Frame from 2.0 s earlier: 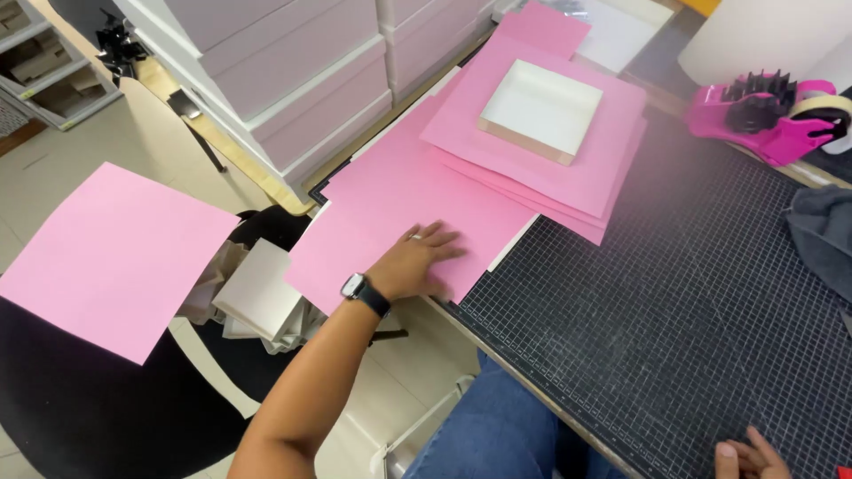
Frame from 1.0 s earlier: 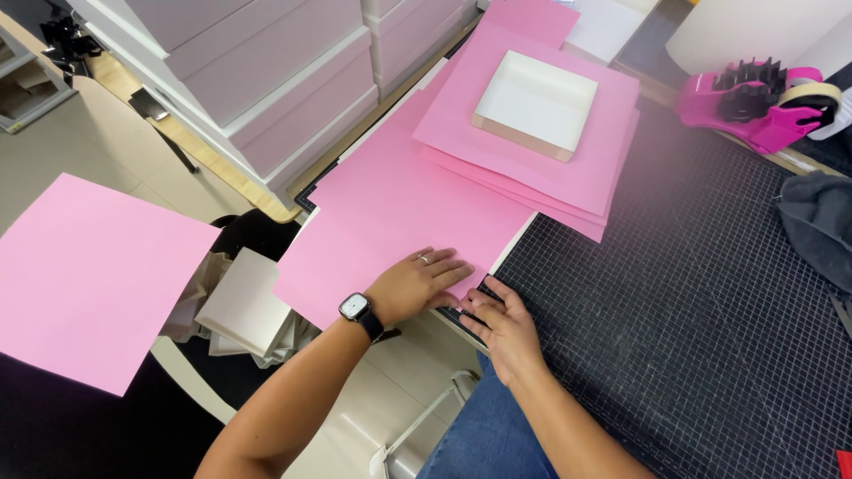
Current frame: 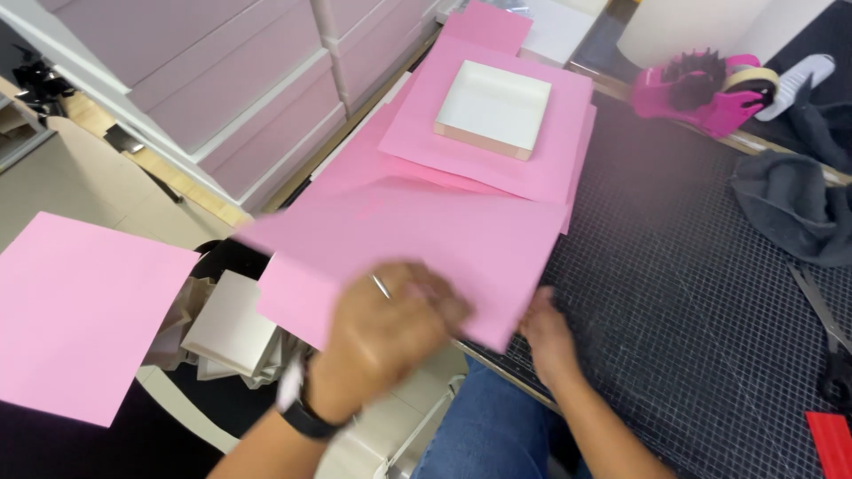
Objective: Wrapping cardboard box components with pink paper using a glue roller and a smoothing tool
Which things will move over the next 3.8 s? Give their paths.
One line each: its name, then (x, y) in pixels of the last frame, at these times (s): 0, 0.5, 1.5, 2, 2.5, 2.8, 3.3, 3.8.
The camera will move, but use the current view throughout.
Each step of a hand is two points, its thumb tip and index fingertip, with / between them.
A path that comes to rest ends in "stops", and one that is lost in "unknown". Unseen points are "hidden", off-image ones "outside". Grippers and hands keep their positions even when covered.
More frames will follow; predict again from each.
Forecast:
pink paper sheet: (426, 246) (577, 335) (624, 324) (668, 332) (662, 339) stops
shallow square cardboard box: (233, 322) (233, 322) (233, 322) (233, 322) (234, 314) (228, 321) (368, 415) (685, 340)
left hand: (454, 317)/(465, 311) (621, 458)/(640, 449) (679, 428)/(689, 417) (583, 386)/(590, 360) (275, 348)/(265, 328) (260, 353)/(258, 340) (321, 436)/(361, 377) (629, 332)/(612, 305)
right hand: (547, 293)/(506, 286) (661, 394)/(671, 381) (822, 427)/(744, 400) unknown

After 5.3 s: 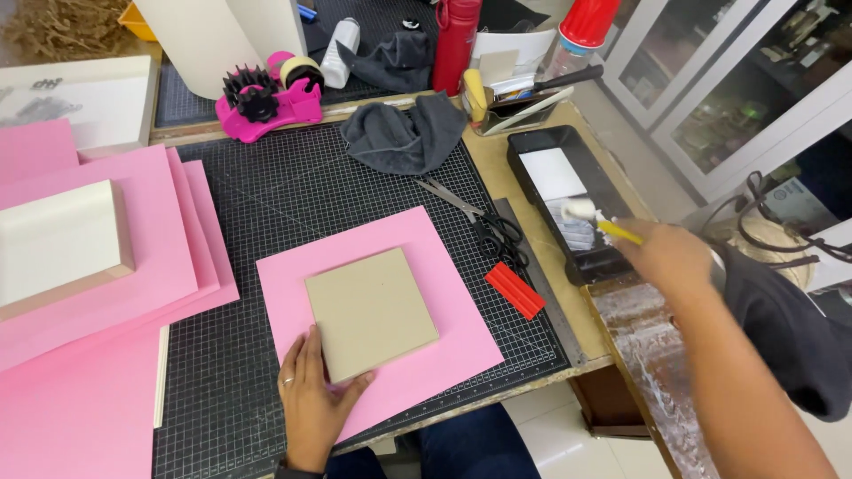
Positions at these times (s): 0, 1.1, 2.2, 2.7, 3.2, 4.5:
yellow-handled glue roller: (610, 228) (591, 214) (408, 348) (406, 326) (393, 306) (323, 330)
right hand: (616, 241)/(615, 225) (599, 225)/(600, 208) (441, 349)/(438, 335) (447, 327)/(438, 314) (433, 311)/(428, 298) (373, 335)/(379, 325)

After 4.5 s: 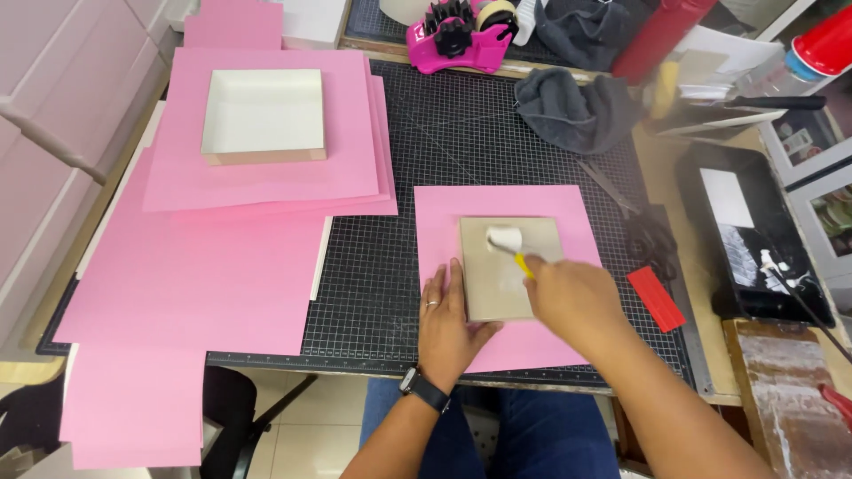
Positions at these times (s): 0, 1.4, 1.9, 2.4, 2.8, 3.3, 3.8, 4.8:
yellow-handled glue roller: (522, 263) (488, 252) (493, 305) (574, 208) (515, 216) (531, 213) (558, 214) (549, 310)
left hand: (501, 326)/(451, 259) (494, 322)/(437, 262) (495, 318)/(435, 262) (497, 324)/(435, 260) (499, 323)/(437, 259) (503, 325)/(440, 260) (501, 325)/(438, 259) (491, 349)/(443, 264)
right hand: (533, 287)/(532, 281) (511, 292)/(502, 262) (519, 328)/(507, 305) (601, 218)/(581, 202) (548, 220)/(517, 207) (558, 217)/(525, 206) (590, 219)/(559, 209) (590, 313)/(564, 308)

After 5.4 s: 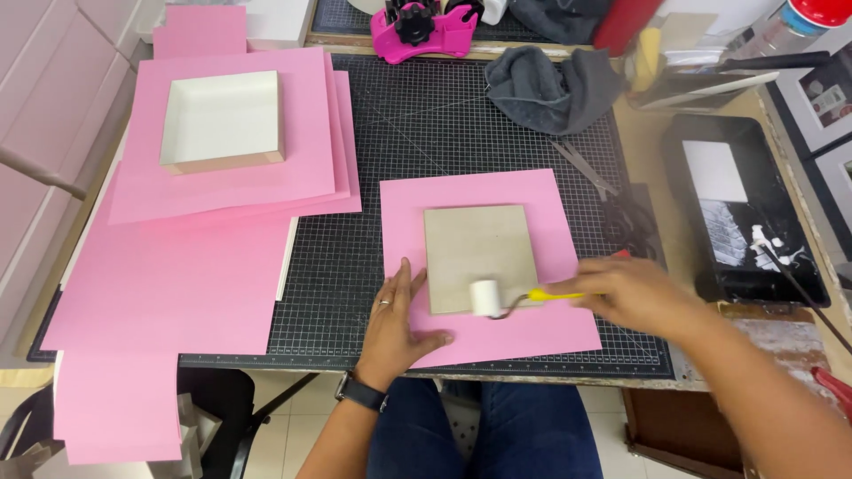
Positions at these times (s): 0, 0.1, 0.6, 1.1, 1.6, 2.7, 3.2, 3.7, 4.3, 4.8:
yellow-handled glue roller: (539, 295) (588, 298) (599, 309) (540, 256) (505, 290) (452, 296) (444, 327) (426, 229) (506, 278) (480, 234)
left hand: (454, 339)/(401, 260) (454, 340)/(402, 261) (457, 332)/(404, 260) (455, 321)/(403, 261) (453, 320)/(402, 262) (445, 316)/(389, 265) (449, 322)/(390, 266) stops
right hand: (585, 302)/(546, 289) (628, 307)/(587, 293) (627, 341)/(601, 308) (552, 287)/(548, 263) (519, 310)/(518, 289) (467, 325)/(472, 297) (474, 355)/(467, 328) (442, 250)/(451, 245) (525, 291)/(520, 281) (495, 251)/(493, 245)

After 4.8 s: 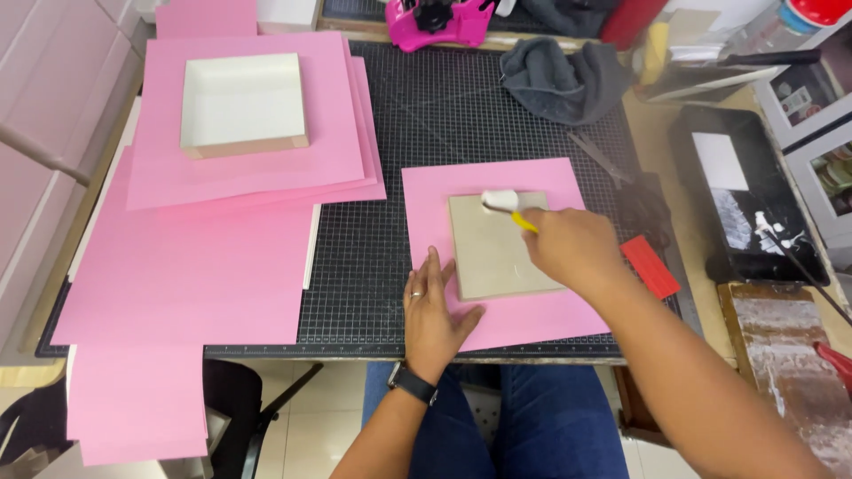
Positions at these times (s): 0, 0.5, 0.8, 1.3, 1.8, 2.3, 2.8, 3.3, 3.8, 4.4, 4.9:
shallow square cardboard box: (506, 245) (528, 270) (520, 251) stops
yellow-handled glue roller: (520, 220) (523, 226) (625, 258) (606, 255) (752, 232) (747, 267) stops
thin dark glue stick: (803, 273) (803, 273) (803, 273) (803, 273) (803, 273) (798, 271) (635, 273) (590, 290) (746, 270) (824, 288) (816, 276)
left hand: (482, 311)/(430, 250) (494, 323)/(440, 248) (501, 321)/(442, 253) (502, 320)/(445, 250) (500, 320)/(446, 248) stops
right hand: (533, 236)/(528, 232) (536, 239)/(530, 229) (640, 286)/(632, 256) (616, 261)/(602, 245) (744, 244)/(758, 247) (804, 291)/(813, 283) (679, 296)/(664, 282) (618, 304)/(602, 302) (770, 305)/(764, 289) (847, 318)/(836, 306) (814, 294)/(813, 286)

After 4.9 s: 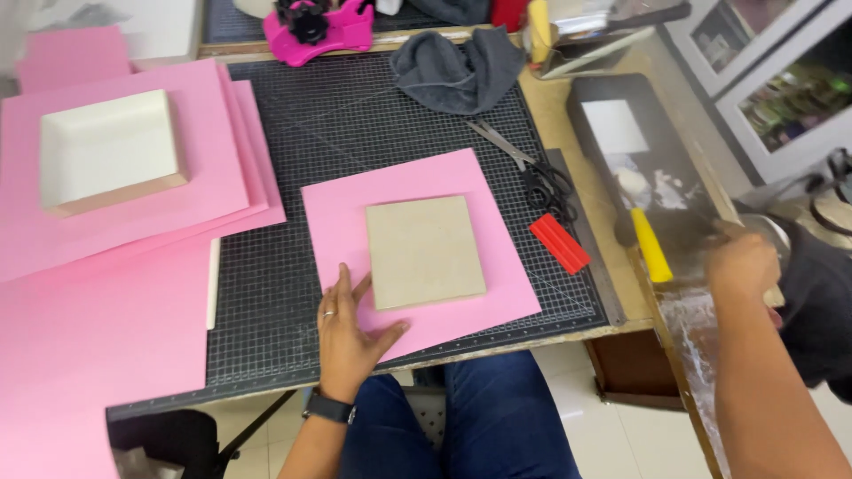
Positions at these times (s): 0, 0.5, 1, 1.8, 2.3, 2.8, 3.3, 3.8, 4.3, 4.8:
shallow square cardboard box: (425, 251) (425, 251) (445, 245) (411, 244) stops
thin dark glue stick: (712, 226) (665, 207) stops
left hand: (409, 326)/(338, 264) (406, 332)/(337, 267) (341, 324)/(339, 266) (352, 276)/(340, 247) (361, 281)/(337, 250) (364, 283)/(336, 251) (369, 283)/(340, 251) (358, 225)/(343, 214) (355, 221)/(347, 213) (342, 236)/(338, 221)
right hand: (723, 241)/(724, 233) (497, 257)/(480, 240) (497, 229)/(504, 227) (457, 228)/(460, 231) (454, 229)/(457, 230) (455, 226)/(459, 226) (453, 228)/(459, 227) (442, 192)/(444, 184) (444, 194)/(446, 189) (478, 187)/(470, 182)

